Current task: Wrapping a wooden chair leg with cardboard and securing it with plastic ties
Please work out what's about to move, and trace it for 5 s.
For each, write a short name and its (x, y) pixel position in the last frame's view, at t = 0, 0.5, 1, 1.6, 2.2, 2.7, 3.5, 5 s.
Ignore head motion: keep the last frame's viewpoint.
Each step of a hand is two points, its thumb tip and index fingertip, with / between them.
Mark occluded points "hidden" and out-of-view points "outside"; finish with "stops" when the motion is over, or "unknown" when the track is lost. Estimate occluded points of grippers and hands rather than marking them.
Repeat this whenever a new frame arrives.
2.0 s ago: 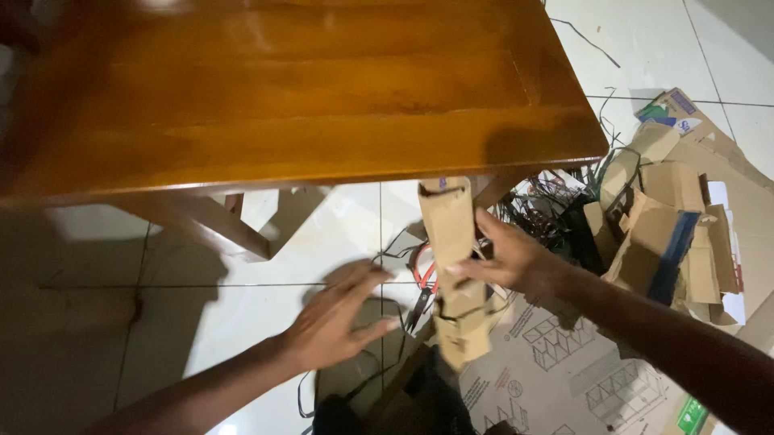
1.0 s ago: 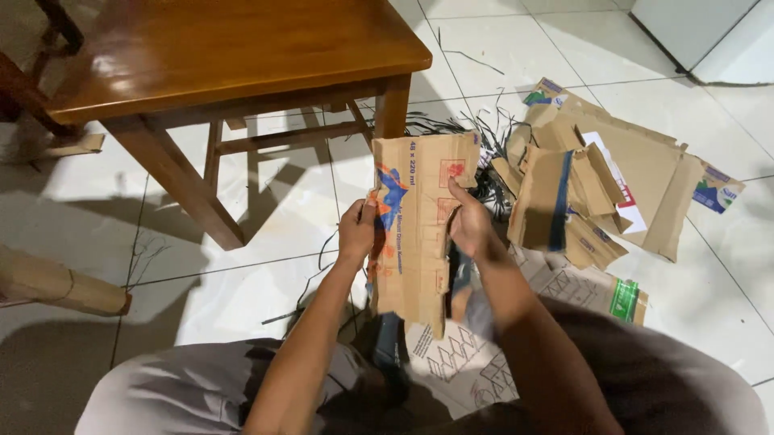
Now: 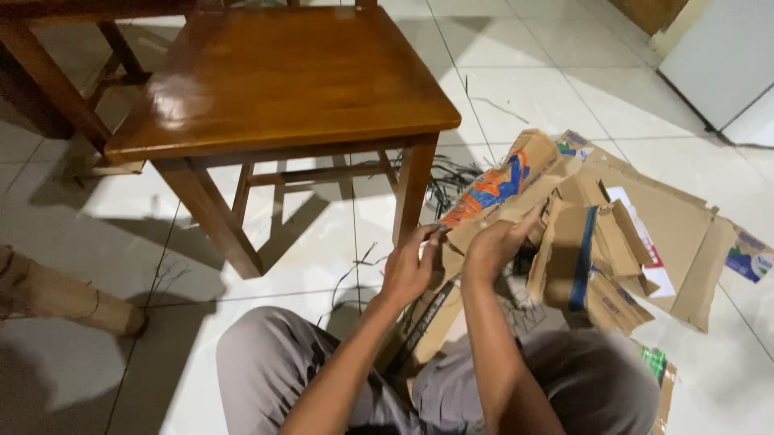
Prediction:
torn brown cardboard piece with printed side: (498, 196) (417, 186) (406, 183) (411, 180) (408, 189) (382, 211) (380, 217) (370, 234)
left hand: (434, 240)/(438, 226) (398, 215)/(401, 208) (390, 198)/(389, 186) (403, 209)/(376, 174) (426, 209)/(386, 175) (395, 237)/(383, 208) (405, 239)/(381, 218) (400, 242)/(369, 220)
right hand: (515, 215)/(545, 197) (413, 196)/(434, 168) (406, 178)/(443, 142) (393, 190)/(421, 168) (387, 190)/(409, 172) (371, 221)/(382, 195) (382, 226)/(394, 194) (406, 264)/(419, 274)

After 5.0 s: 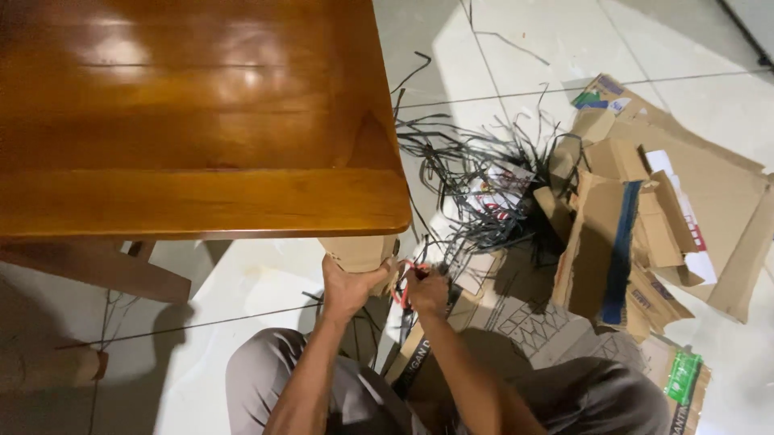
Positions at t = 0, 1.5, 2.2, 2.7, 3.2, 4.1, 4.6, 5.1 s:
red-handled scissors: (408, 294) (519, 308) (528, 308) stops
left hand: (399, 266)/(358, 234) (383, 275)/(335, 245) (381, 272)/(346, 247) (381, 278)/(312, 264) (383, 272)/(352, 246) (381, 266)/(334, 244) (392, 269)/(354, 236) (395, 267)/(365, 243)
right hand: (406, 273)/(421, 280) (496, 306)/(505, 295) (346, 293)/(385, 223) (335, 265)/(352, 220) (355, 266)/(345, 224) (378, 203)/(355, 200) (377, 210)/(367, 208) (391, 287)/(398, 256)

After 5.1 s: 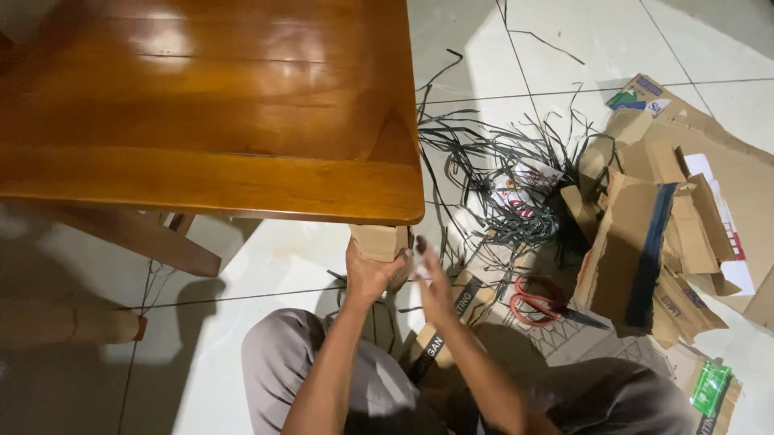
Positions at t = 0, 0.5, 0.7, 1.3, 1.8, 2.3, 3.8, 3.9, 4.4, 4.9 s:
torn brown cardboard piece with printed side: (380, 243) (377, 250) (378, 250) (381, 257) (378, 252) (381, 253) (375, 262) (374, 262) (380, 260) (384, 255)
left hand: (418, 254)/(389, 229) (415, 260)/(383, 226) (414, 262)/(383, 227) (417, 269)/(370, 233) (415, 261)/(383, 248) (412, 262)/(379, 246) (409, 259)/(366, 244) (409, 259)/(367, 243) (412, 263)/(360, 243) (413, 263)/(369, 242)
right hand: (413, 274)/(421, 244) (368, 284)/(385, 237) (368, 282)/(370, 251) (402, 218)/(393, 228) (393, 223)/(390, 224) (401, 230)/(394, 218) (396, 241)/(395, 234) (397, 247)/(397, 237) (370, 295)/(375, 255) (370, 297)/(385, 257)

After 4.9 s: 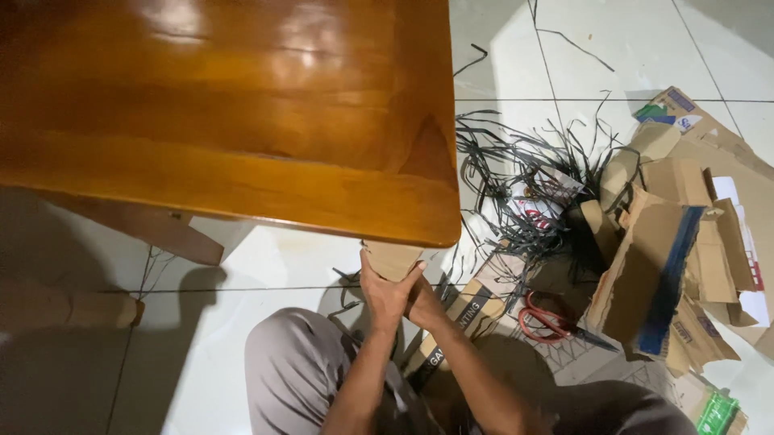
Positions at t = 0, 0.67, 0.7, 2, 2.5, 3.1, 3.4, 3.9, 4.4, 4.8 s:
torn brown cardboard piece with printed side: (392, 260) (398, 260) (396, 261) (393, 278) (394, 273) stops
red-handled scissors: (558, 324) (558, 324) (558, 324) (558, 324) (544, 320) (484, 347) (475, 342) (520, 341) (602, 372) (512, 366)
left hand: (423, 272)/(377, 246) (430, 294)/(372, 260) (430, 295)/(373, 261) (427, 337)/(417, 320) (430, 338)/(424, 341) (422, 329)/(414, 337) (422, 328)/(410, 340) (422, 330)/(411, 340) (419, 332)/(410, 352) (426, 332)/(419, 334)
right hand: (374, 303)/(392, 260) (418, 325)/(441, 288) (419, 326)/(442, 290) (437, 331)/(451, 306) (531, 319)/(542, 310) (476, 352)/(471, 348) (467, 335)/(491, 338) (531, 345)/(526, 334) (599, 395)/(609, 314) (525, 389)/(512, 352)

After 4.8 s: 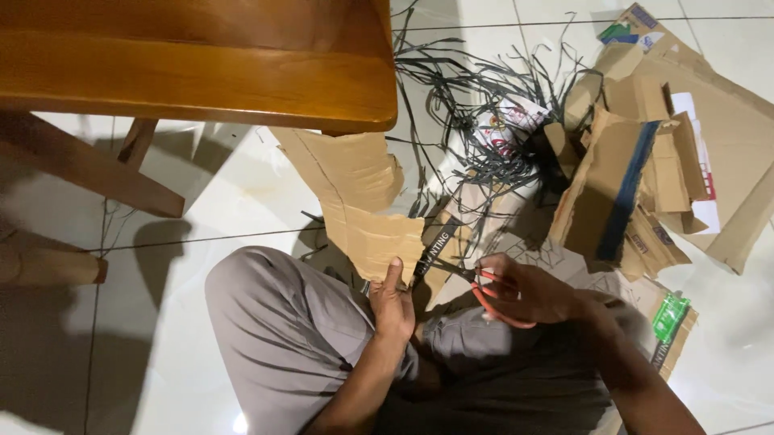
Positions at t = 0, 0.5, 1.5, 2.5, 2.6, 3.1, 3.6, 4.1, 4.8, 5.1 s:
torn brown cardboard piece with printed side: (358, 205) (357, 207) (357, 211) (354, 201) (353, 195) (349, 176) (350, 171) (356, 169) (358, 180) (361, 181)
red-handled scissors: (479, 282) (460, 275) (451, 267) (480, 252) (466, 244) (484, 250) stops
left hand: (398, 263)/(391, 265) (402, 265)/(391, 265) (402, 263)/(389, 271) (398, 240)/(389, 257) (396, 233)/(391, 249) (365, 206)/(385, 193) (377, 178)/(298, 125) (384, 178)/(354, 137) (380, 181)/(343, 139) (382, 181)/(345, 140)
right hand: (491, 302)/(478, 270) (464, 293)/(449, 261) (450, 281)/(440, 259) (485, 238)/(487, 231) (446, 237)/(443, 223) (343, 208)/(386, 170) (358, 200)/(385, 158) (357, 203)/(379, 162) (339, 206)/(367, 176) (344, 201)/(367, 177)

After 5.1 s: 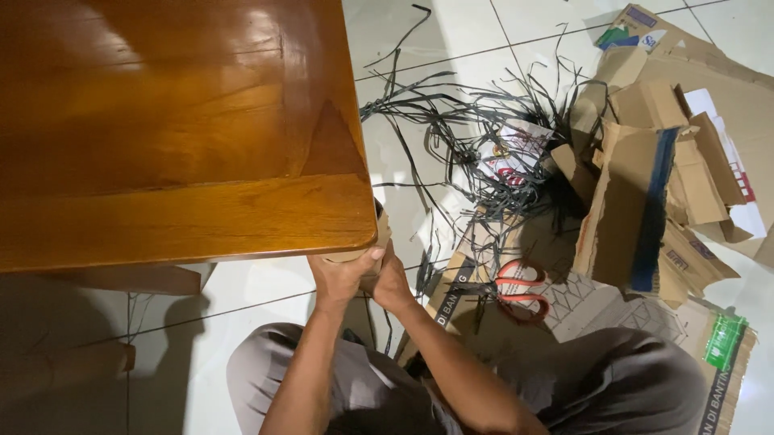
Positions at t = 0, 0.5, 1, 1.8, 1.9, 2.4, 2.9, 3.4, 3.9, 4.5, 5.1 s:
torn brown cardboard piece with printed side: (363, 250) (353, 254) (350, 255) (351, 253) (355, 263) (357, 263) (358, 262) (350, 262) (354, 262) (350, 261) (347, 258)
black plastic tie: hidden hidden hidden hidden hidden hidden (427, 263) (424, 264) (443, 260) (436, 256) (431, 266)
left hand: (384, 250)/(340, 213) (385, 243)/(350, 214) (388, 259)/(367, 237) (382, 253)/(363, 230) (380, 255)/(357, 219) (379, 255)/(357, 223) (379, 249)/(359, 224) (377, 255)/(356, 224) (380, 251)/(358, 225) (380, 253)/(356, 226) (379, 260)/(355, 241)
right hand: (349, 272)/(369, 243) (359, 292)/(374, 240) (363, 283)/(363, 238) (377, 281)/(364, 242) (405, 271)/(400, 234) (485, 252)/(483, 230) (417, 268)/(434, 272) (417, 263)/(430, 266) (453, 261)/(451, 257) (451, 247)/(447, 249) (479, 176)/(477, 184)

